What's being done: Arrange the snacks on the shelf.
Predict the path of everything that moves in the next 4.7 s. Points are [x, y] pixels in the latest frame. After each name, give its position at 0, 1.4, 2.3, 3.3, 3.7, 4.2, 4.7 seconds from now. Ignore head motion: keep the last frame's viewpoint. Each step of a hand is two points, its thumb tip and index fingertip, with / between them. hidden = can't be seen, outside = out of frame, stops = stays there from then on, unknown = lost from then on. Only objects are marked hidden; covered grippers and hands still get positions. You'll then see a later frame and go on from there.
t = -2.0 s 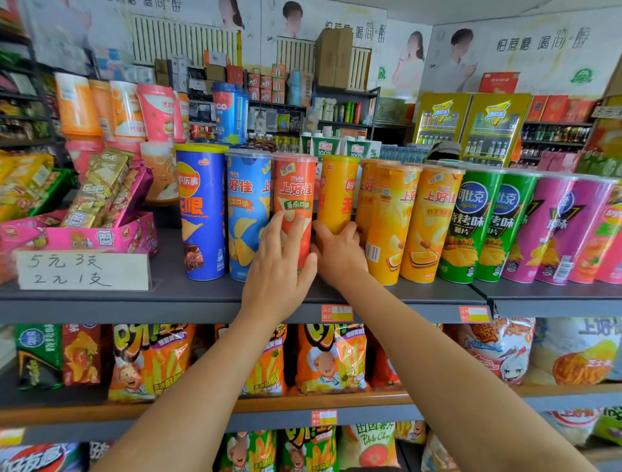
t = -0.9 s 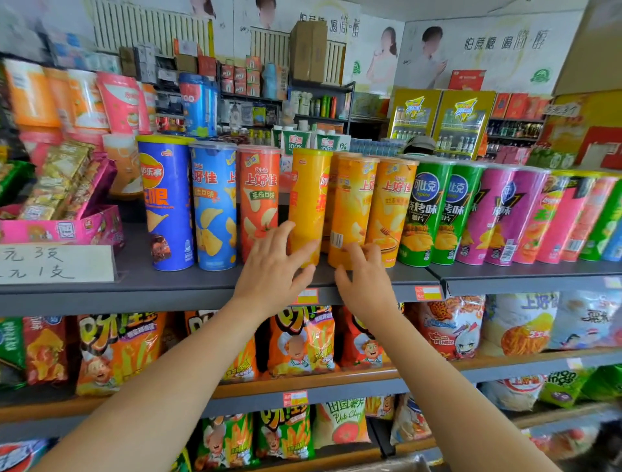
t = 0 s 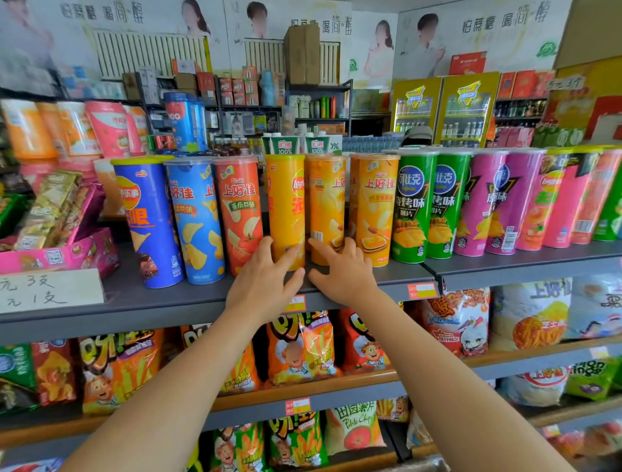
left hand: [300, 267]/[298, 243] [167, 274]/[154, 271] [185, 277]/[176, 258] [197, 284]/[197, 252] [305, 285]/[298, 245] [350, 256]/[345, 230] [354, 258]/[347, 229]
right hand: [310, 267]/[314, 235] [211, 287]/[214, 269] [216, 279]/[215, 253] [278, 266]/[291, 240] [311, 269]/[316, 236] [378, 270]/[370, 246] [366, 263]/[363, 236]

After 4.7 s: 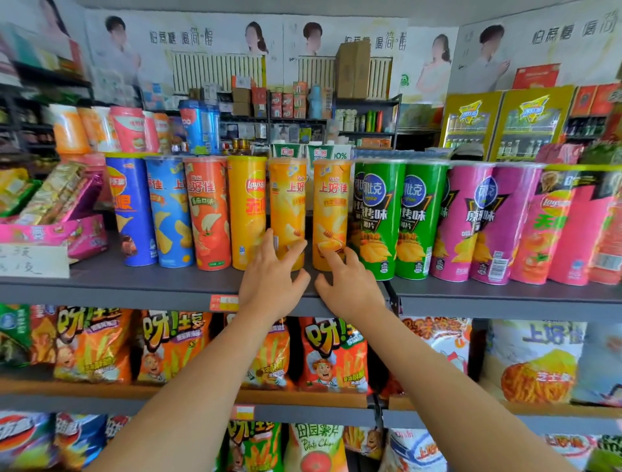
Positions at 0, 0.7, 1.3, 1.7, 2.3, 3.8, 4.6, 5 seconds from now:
green Copico chip can: [420, 220] [420, 220] [420, 220] [420, 220] [420, 220] [415, 214] [409, 214] [408, 213]
magenta Copico chip can: [461, 222] [461, 222] [461, 222] [461, 222] [461, 222] [461, 222] [456, 215] [449, 216]
left hand: [305, 266]/[303, 235] [338, 261]/[338, 232] [340, 265]/[346, 238] [339, 264]/[347, 239] [345, 262]/[343, 236] [392, 244]/[382, 222] [425, 259]/[419, 238] [425, 260]/[419, 239]
right hand: [319, 273]/[324, 245] [362, 270]/[362, 243] [349, 267]/[350, 243] [350, 266]/[350, 243] [365, 274]/[362, 253] [412, 271]/[399, 252] [444, 276]/[442, 261] [485, 264]/[482, 263]

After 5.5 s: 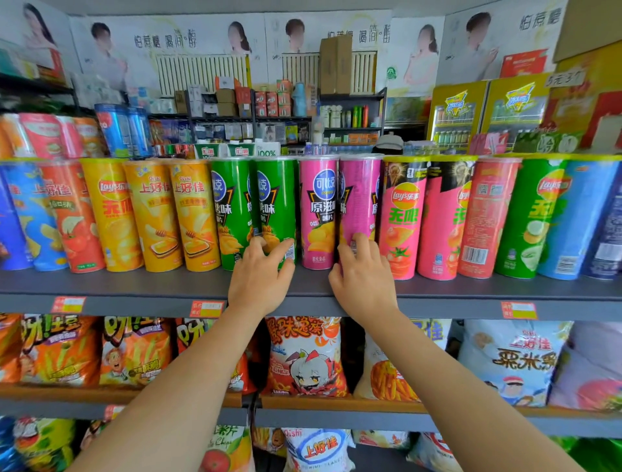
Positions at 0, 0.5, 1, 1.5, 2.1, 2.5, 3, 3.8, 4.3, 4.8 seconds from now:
light blue Lay's chip can: [577, 217] [577, 217] [577, 217] [577, 217] [577, 217] [577, 217] [577, 217] [576, 208] [565, 211] [583, 207]
left hand: [287, 257]/[288, 239] [286, 258]/[282, 239] [379, 267]/[362, 259] [400, 263]/[395, 269] [399, 251]/[390, 262] [402, 260]/[393, 256] [431, 266]/[427, 256] [484, 271]/[481, 238] [560, 259]/[536, 223] [590, 267]/[613, 210]
right hand: [341, 265]/[347, 259] [354, 277]/[354, 260] [445, 270]/[456, 253] [444, 260]/[450, 271] [444, 256]/[437, 256] [468, 256]/[474, 265] [489, 248]/[499, 260] [542, 268]/[546, 261] [557, 269]/[555, 254] outside

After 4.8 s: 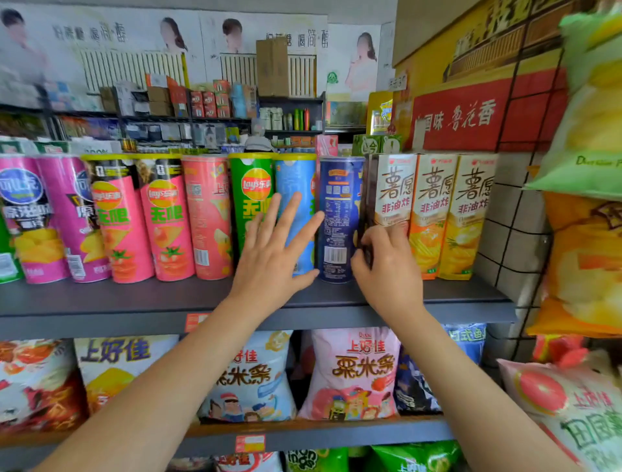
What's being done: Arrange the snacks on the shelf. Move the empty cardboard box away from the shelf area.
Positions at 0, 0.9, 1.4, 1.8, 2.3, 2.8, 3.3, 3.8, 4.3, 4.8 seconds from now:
green Lay's chip can: [253, 206] [253, 206] [253, 206] [253, 206] [253, 206] [253, 206] [253, 206] [254, 211] [233, 220] hidden
light blue Lay's chip can: [295, 209] [296, 210] [298, 216] [298, 216] [298, 216] [299, 212] [296, 213] [296, 213] [273, 221] hidden
yellow and white chip box: [467, 216] [467, 216] [466, 214] [462, 212] [455, 211] [457, 213] [457, 213] [457, 213] hidden hidden
left hand: [312, 271]/[314, 212] [334, 274]/[339, 214] [391, 269]/[405, 210] [383, 270]/[401, 213] [381, 267]/[396, 211] [313, 257]/[307, 237] [296, 267]/[302, 234] [269, 265]/[265, 234] [143, 358]/[151, 357] outside
right hand: [362, 251]/[367, 244] [401, 264]/[413, 237] [426, 266]/[483, 217] [421, 264]/[478, 213] [417, 260]/[470, 210] [357, 267]/[357, 244] [338, 270]/[336, 246] [295, 283]/[294, 262] [216, 357]/[210, 359] outside

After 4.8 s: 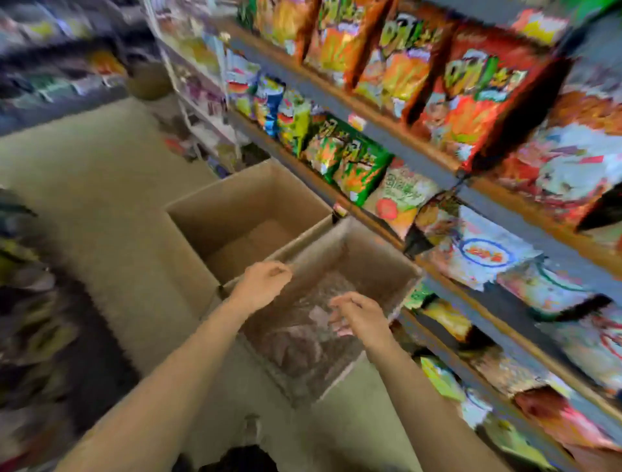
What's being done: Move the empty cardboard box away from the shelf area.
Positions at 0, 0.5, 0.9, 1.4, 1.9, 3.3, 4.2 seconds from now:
plain brown cardboard box: [250, 224] [250, 224] [249, 225] [200, 209] [64, 176] outside outside
plastic-lined cardboard box: [326, 307] [326, 307] [328, 301] [270, 291] [177, 171] outside outside
left hand: [289, 275]/[290, 286] [264, 261]/[256, 247] [276, 260]/[274, 264] [214, 218]/[218, 225] [70, 152]/[85, 164] outside outside
right hand: [341, 306]/[332, 309] [279, 259]/[295, 274] [275, 257]/[287, 274] [228, 265]/[230, 262] [127, 157]/[145, 170] outside outside

